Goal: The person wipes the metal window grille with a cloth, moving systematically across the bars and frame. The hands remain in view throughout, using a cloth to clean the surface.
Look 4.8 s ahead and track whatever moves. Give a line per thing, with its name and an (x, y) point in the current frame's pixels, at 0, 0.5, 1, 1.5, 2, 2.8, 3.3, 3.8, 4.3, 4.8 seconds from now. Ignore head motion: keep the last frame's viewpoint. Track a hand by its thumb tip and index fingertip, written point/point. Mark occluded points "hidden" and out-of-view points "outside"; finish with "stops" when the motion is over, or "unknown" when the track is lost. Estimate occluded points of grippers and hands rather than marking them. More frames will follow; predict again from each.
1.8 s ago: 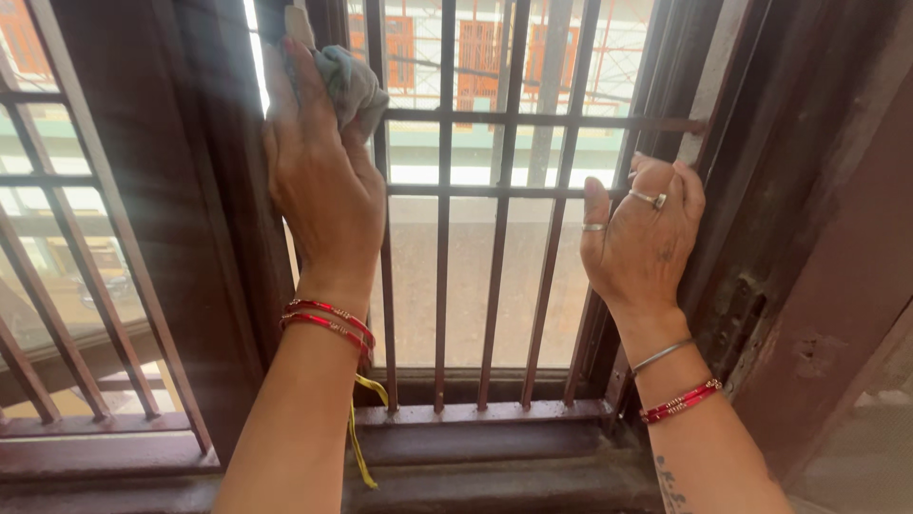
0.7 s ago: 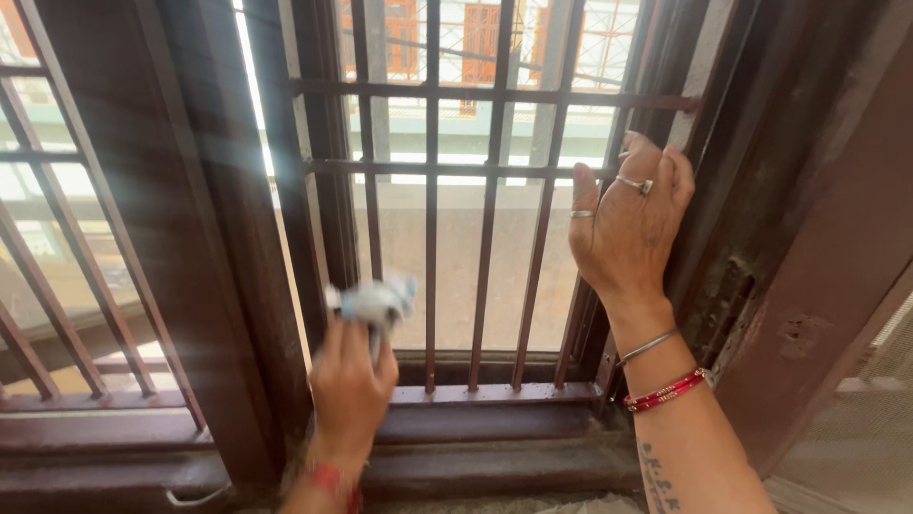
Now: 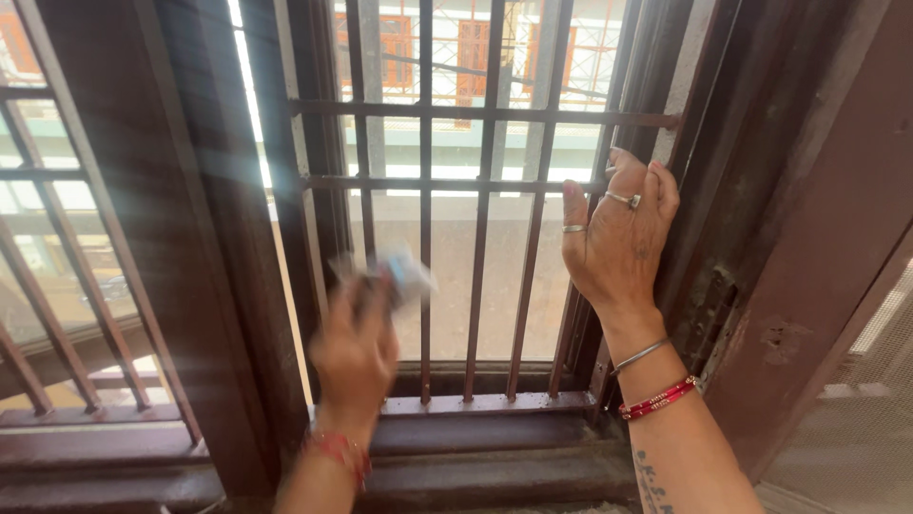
grey and blue cloth: (391, 280) (449, 147) (436, 305) (406, 175) (448, 192) (529, 130) (523, 265) (540, 308) (639, 151) (606, 227)
left hand: (384, 311)/(383, 277) (419, 174)/(416, 120) (428, 337)/(425, 314) (354, 209)/(385, 223) (406, 220)/(380, 259) (441, 233)/(390, 252) stops
right hand: (564, 185)/(606, 157) (568, 185)/(609, 153) (445, 343)/(452, 283) (438, 197)/(410, 143) (469, 200)/(450, 188) (553, 165)/(559, 153) (569, 279)/(540, 246) (569, 348)/(560, 306) (646, 203)/(659, 158) (628, 272)/(617, 244)

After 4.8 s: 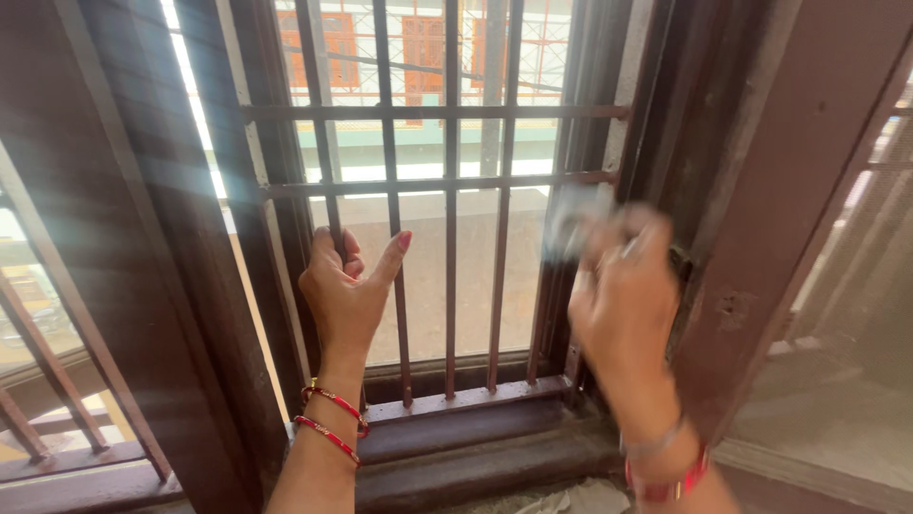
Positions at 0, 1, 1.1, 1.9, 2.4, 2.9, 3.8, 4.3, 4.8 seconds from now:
grey and blue cloth: (575, 220) (499, 165) (501, 222) (452, 239) (361, 105) (377, 337) (355, 303) (267, 149) (234, 143)
left hand: (410, 236)/(360, 255) (412, 241)/(362, 261) (409, 243)/(361, 262) (341, 236)/(358, 263) (331, 230)/(355, 259) (385, 320)/(348, 287) (352, 310)/(342, 272) (314, 164)/(312, 101) (279, 181)/(247, 119)
right hand: (598, 263)/(586, 237) (511, 193)/(517, 178) (505, 262)/(496, 224) (476, 290)/(441, 250) (414, 154)/(393, 118) (393, 384)/(386, 364) (499, 193)/(557, 151) stops

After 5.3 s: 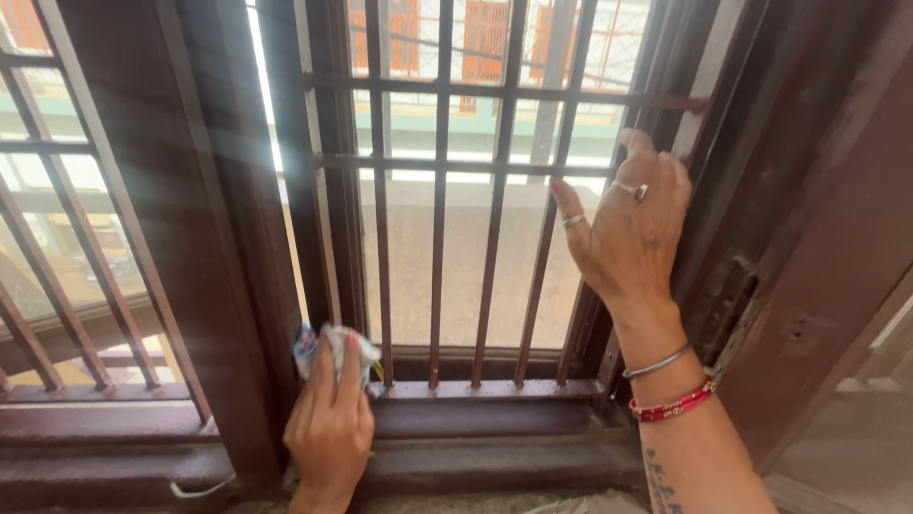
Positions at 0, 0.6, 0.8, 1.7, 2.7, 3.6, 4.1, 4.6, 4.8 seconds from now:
grey and blue cloth: (337, 354) (360, 223) (388, 359) (406, 340) (436, 312) (548, 184) (494, 348) (613, 182) (595, 307)
left hand: (356, 371)/(349, 327) (380, 262)/(382, 209) (394, 364)/(392, 324) (410, 352)/(404, 317) (404, 174)/(392, 220) (417, 179)/(401, 227) stops
right hand: (551, 185)/(625, 139) (551, 188)/(623, 147) (552, 188)/(623, 144) (480, 314)/(487, 226) (463, 342)/(422, 325) (599, 198)/(556, 161) (548, 364)/(518, 328) (618, 233)/(625, 197) (585, 342)/(583, 309)

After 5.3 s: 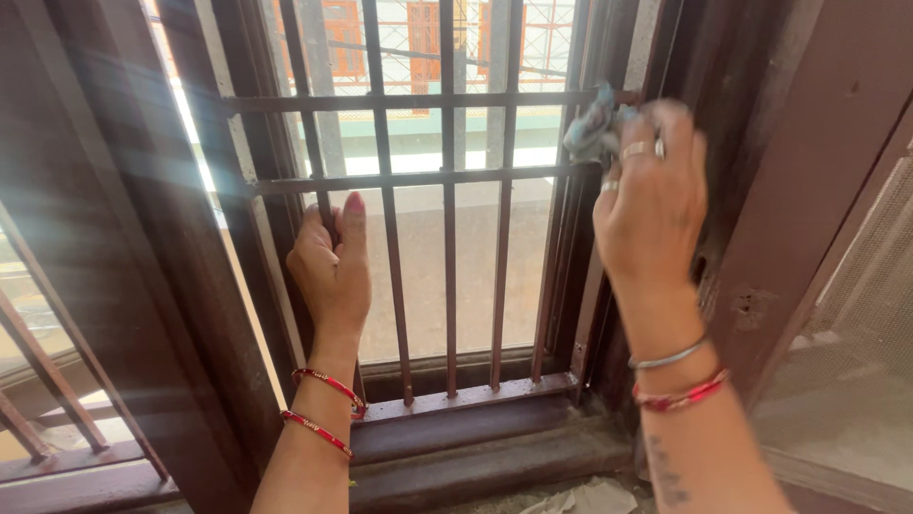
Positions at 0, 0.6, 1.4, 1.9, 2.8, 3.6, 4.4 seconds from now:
grey and blue cloth: (599, 128) (586, 191) (536, 214) (515, 257) (450, 320) (407, 327) (342, 327)
left hand: (357, 199)/(350, 239) (354, 198)/(353, 237) (343, 201)/(356, 228) (324, 205)/(349, 239) (338, 214)/(356, 228) (309, 216)/(339, 248) (219, 193)/(239, 168)
right hand: (630, 159)/(625, 137) (625, 232)/(632, 176) (563, 263)/(546, 225) (505, 300)/(501, 295) (469, 356)/(441, 329) (395, 371)/(378, 334) (346, 371)/(320, 354)

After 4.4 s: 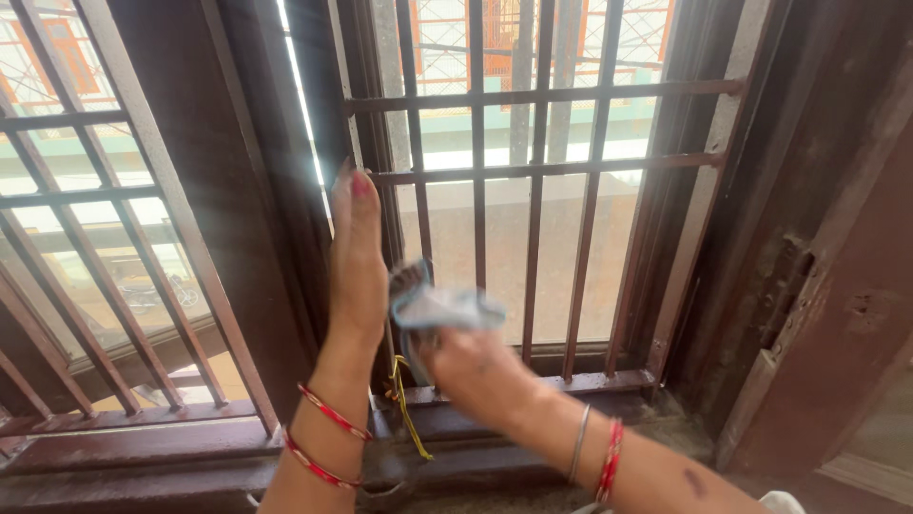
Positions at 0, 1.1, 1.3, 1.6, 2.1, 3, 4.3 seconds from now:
grey and blue cloth: (435, 308) (459, 141) (448, 340) (476, 248) (471, 332) (527, 321) (692, 301)
left hand: (349, 182)/(354, 160) (436, 152)/(366, 90) (458, 157)/(366, 94) (448, 195)/(414, 134) (472, 198)/(445, 159) (546, 214)/(494, 162) (570, 265)/(501, 155)
right hand: (438, 350)/(416, 332) (452, 211)/(453, 180) (456, 390)/(442, 368) (494, 258)/(483, 221) (481, 375)/(487, 363) (543, 318)/(561, 307) (645, 334)/(647, 290)

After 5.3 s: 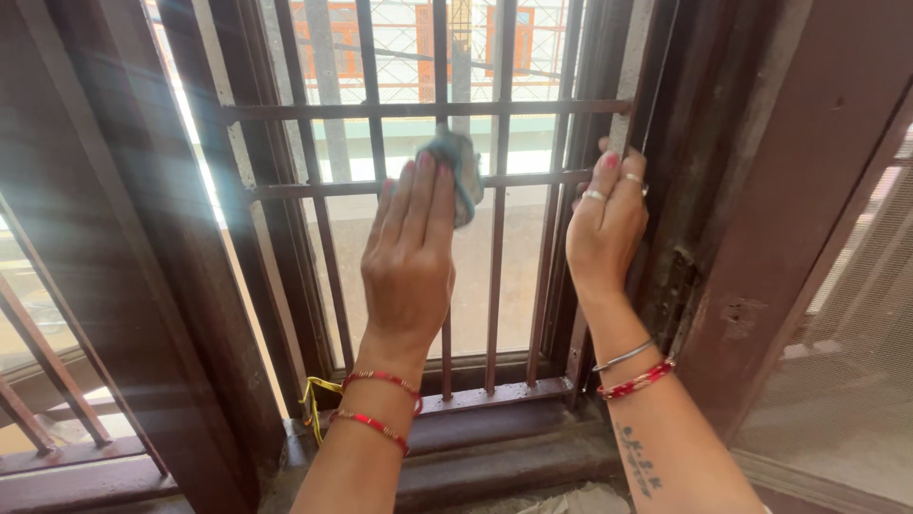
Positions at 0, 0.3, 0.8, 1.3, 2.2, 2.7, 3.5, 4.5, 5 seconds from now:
grey and blue cloth: (454, 171) (431, 270) (453, 163) (428, 106) (401, 211) (355, 295) (365, 338) (282, 353) (248, 227)
left hand: (438, 219)/(447, 172) (442, 298)/(429, 273) (491, 187)/(500, 139) (427, 106)/(407, 56) (334, 187)/(324, 159) (379, 328)/(367, 307) (353, 330)/(344, 295) (299, 385)/(289, 372) (263, 269)/(252, 245)
right hand: (610, 156)/(597, 148) (604, 164)/(594, 159) (598, 168)/(590, 170) (595, 170)/(594, 165) (593, 171)/(593, 174) (589, 171)/(589, 177) (586, 170)/(586, 171) (585, 171)/(594, 162) (489, 274)/(540, 224)

